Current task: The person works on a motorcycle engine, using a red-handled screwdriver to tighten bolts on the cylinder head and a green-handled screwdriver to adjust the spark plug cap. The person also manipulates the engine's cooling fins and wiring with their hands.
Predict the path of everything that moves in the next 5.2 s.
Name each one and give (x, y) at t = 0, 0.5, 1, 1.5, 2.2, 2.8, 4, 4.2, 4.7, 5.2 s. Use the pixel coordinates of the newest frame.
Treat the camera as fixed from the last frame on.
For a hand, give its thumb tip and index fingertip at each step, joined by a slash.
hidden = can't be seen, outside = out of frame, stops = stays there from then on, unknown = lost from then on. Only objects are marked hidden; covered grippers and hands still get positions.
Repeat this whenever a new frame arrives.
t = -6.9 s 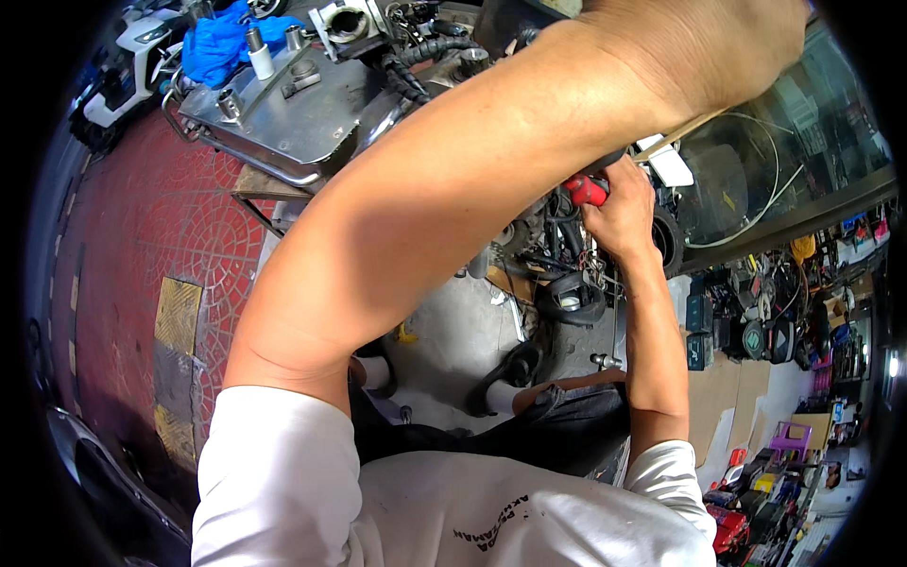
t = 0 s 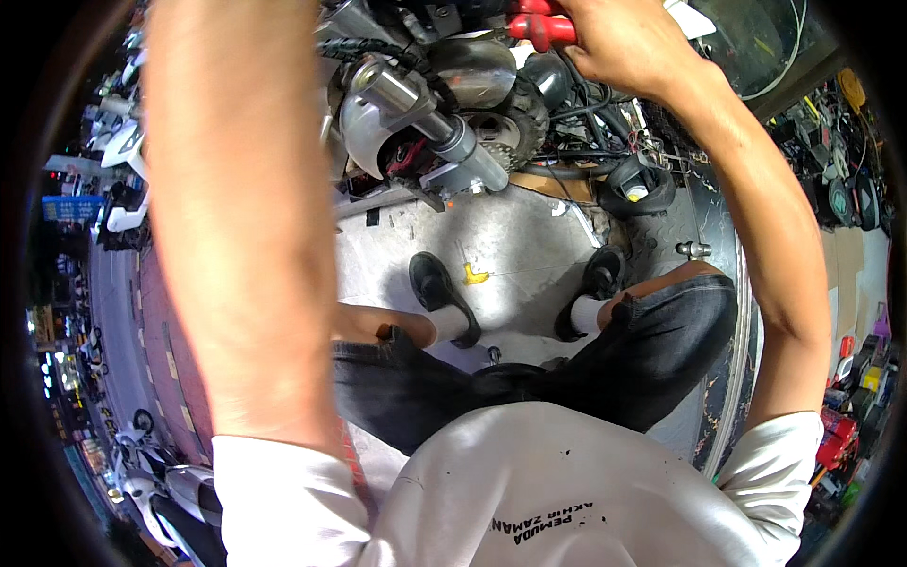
red-handled pliers: (539, 26) (520, 9) (474, 6) (437, 17) (422, 28) (410, 36) (393, 55) (388, 58) (400, 62) (399, 51)
right hand: (574, 37)/(564, 5) (571, 40)/(553, 7) (590, 49)/(565, 6) stops

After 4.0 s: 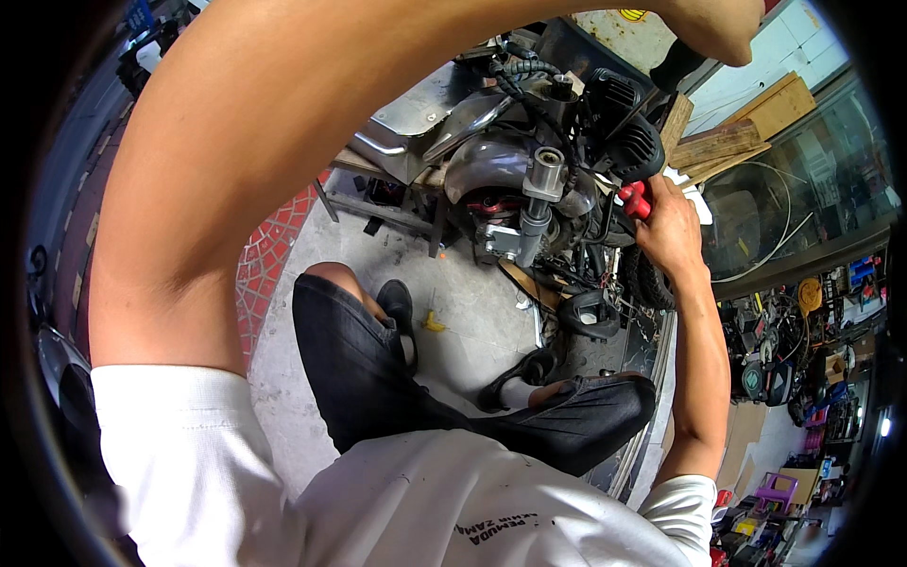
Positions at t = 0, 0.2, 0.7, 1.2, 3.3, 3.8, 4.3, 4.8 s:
green-handled screwdriver: (667, 74) (663, 69) (657, 67) (671, 73) hidden hidden (588, 73) (621, 64)
red-handled pliers: (633, 200) (635, 200) (635, 202) (634, 201) (458, 317) (401, 277) (414, 309) (438, 363)
left hand: (731, 37)/(704, 25) (727, 40)/(700, 27) (710, 31)/(688, 11) (730, 42)/(705, 27) unknown
right hand: (641, 217)/(648, 188) (643, 214)/(649, 188) (643, 214)/(646, 183) (642, 217)/(646, 184) (463, 336)/(470, 323) (390, 287)/(395, 287) (414, 328)/(424, 323) (636, 224)/(649, 212)

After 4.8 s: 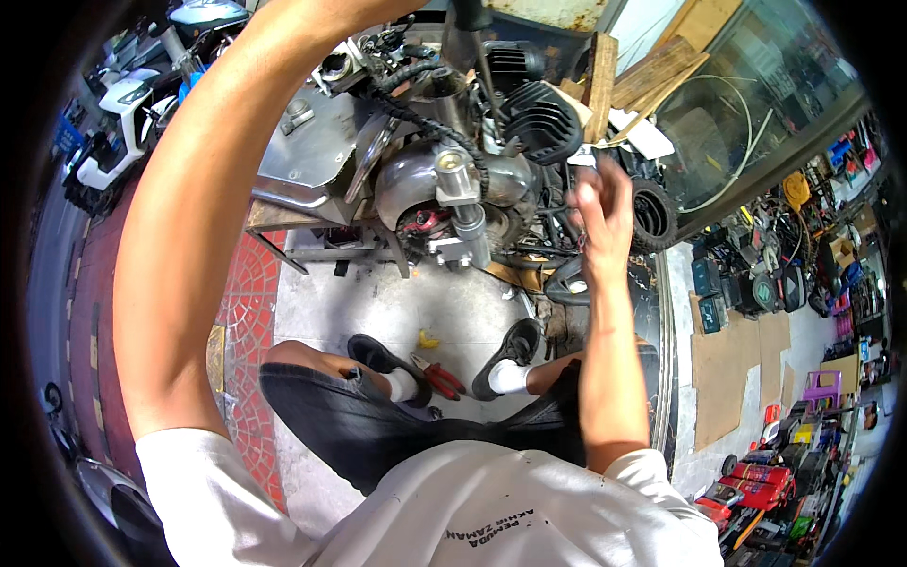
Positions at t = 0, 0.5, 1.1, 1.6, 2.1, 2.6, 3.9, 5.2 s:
green-handled screwdriver: (476, 35) outside (409, 276) (411, 253) (419, 240) (415, 232) (424, 261) (412, 272)
black finned lamp with metal bracket: (541, 123) (542, 118) (569, 97) (475, 58) hidden hidden (488, 89) (518, 97)
left hand: outside outside (449, 130)/(461, 122) (468, 108)/(465, 113) (463, 107)/(451, 107) (455, 112)/(444, 113) (450, 146)/(456, 133) (481, 119)/(483, 124)
right hand: (577, 189)/(591, 170) (526, 151)/(550, 82) (555, 102)/(565, 61) (454, 65)/(506, 34) (464, 57)/(493, 55) unknown

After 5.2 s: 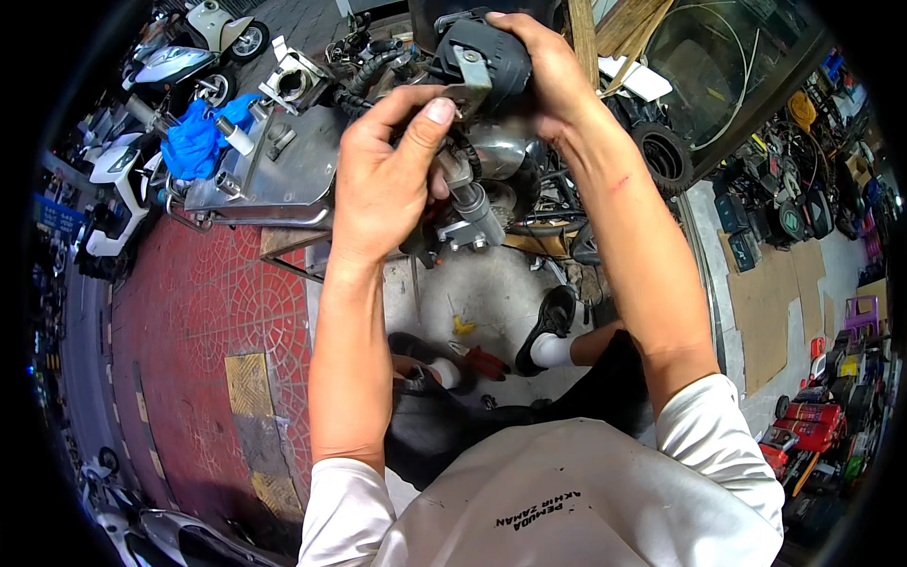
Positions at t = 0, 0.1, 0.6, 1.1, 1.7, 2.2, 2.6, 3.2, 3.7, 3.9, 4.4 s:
green-handled screwdriver: (414, 269) (416, 230) (416, 232) (426, 249) (417, 252) (407, 254) (405, 262) (400, 277) (418, 237) (422, 241) (296, 271)
black finned lamp with metal bracket: (482, 65) (467, 72) (462, 81) (465, 97) (461, 99) (467, 91) (497, 93) (484, 111) (489, 117) (490, 119) (564, 117)
left hand: (446, 98)/(454, 102) (415, 73)/(436, 87) (396, 79)/(421, 93) (411, 102)/(433, 116) (419, 129)/(431, 120) (429, 145)/(433, 130) (456, 145)/(452, 129) (451, 149)/(448, 127) (427, 144)/(436, 125) (418, 134)/(428, 119) (298, 208)/(302, 198)
right hand: (497, 11)/(470, 34) (477, 21)/(468, 65) (476, 18)/(469, 71) (481, 21)/(444, 49) (478, 30)/(456, 71) (481, 33)/(474, 56) (519, 46)/(511, 63) (495, 58)/(492, 94) (501, 63)/(496, 97) (510, 68)/(499, 103) (580, 95)/(534, 107)

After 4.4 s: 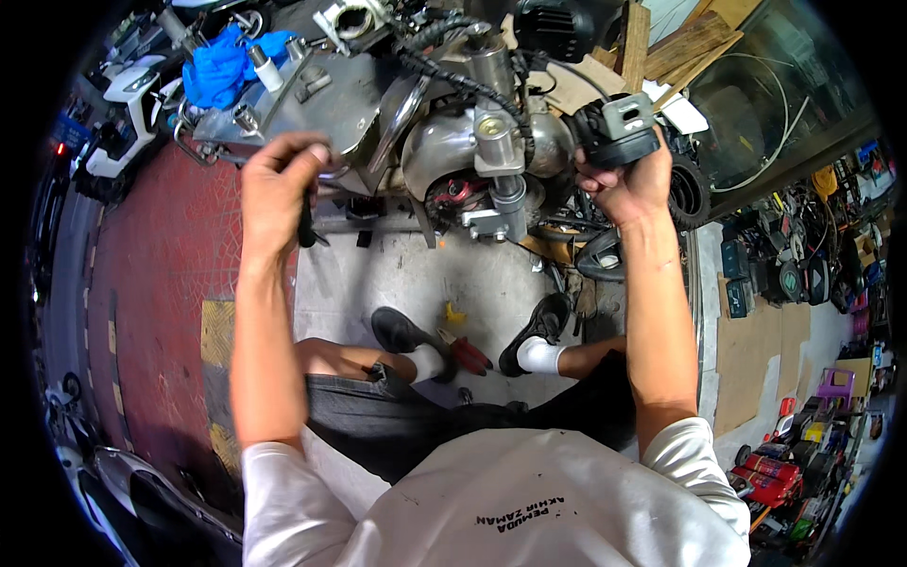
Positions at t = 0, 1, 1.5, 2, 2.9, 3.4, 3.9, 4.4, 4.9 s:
green-handled screwdriver: (308, 227) (349, 287) (359, 300) (359, 300) (359, 300) (359, 300) (359, 300) (359, 300) (255, 346)
black finned lamp with metal bracket: (619, 132) (627, 180) (589, 161) (557, 158) (590, 179) (559, 40) outside (600, 7) hidden
left hand: (321, 158)/(326, 148) (373, 284)/(366, 278) (356, 272)/(355, 267) (492, 300)/(499, 292) (398, 269)/(392, 275) (442, 190)/(425, 180) (463, 150)/(438, 133) (322, 209)/(320, 200) (245, 331)/(250, 337)
right hand: (640, 114)/(593, 113) (636, 136)/(589, 141) (614, 122)/(581, 134) (598, 128)/(561, 146) (613, 134)/(580, 142) (588, 7)/(572, 25) outside outside (598, 29)/(574, 32)

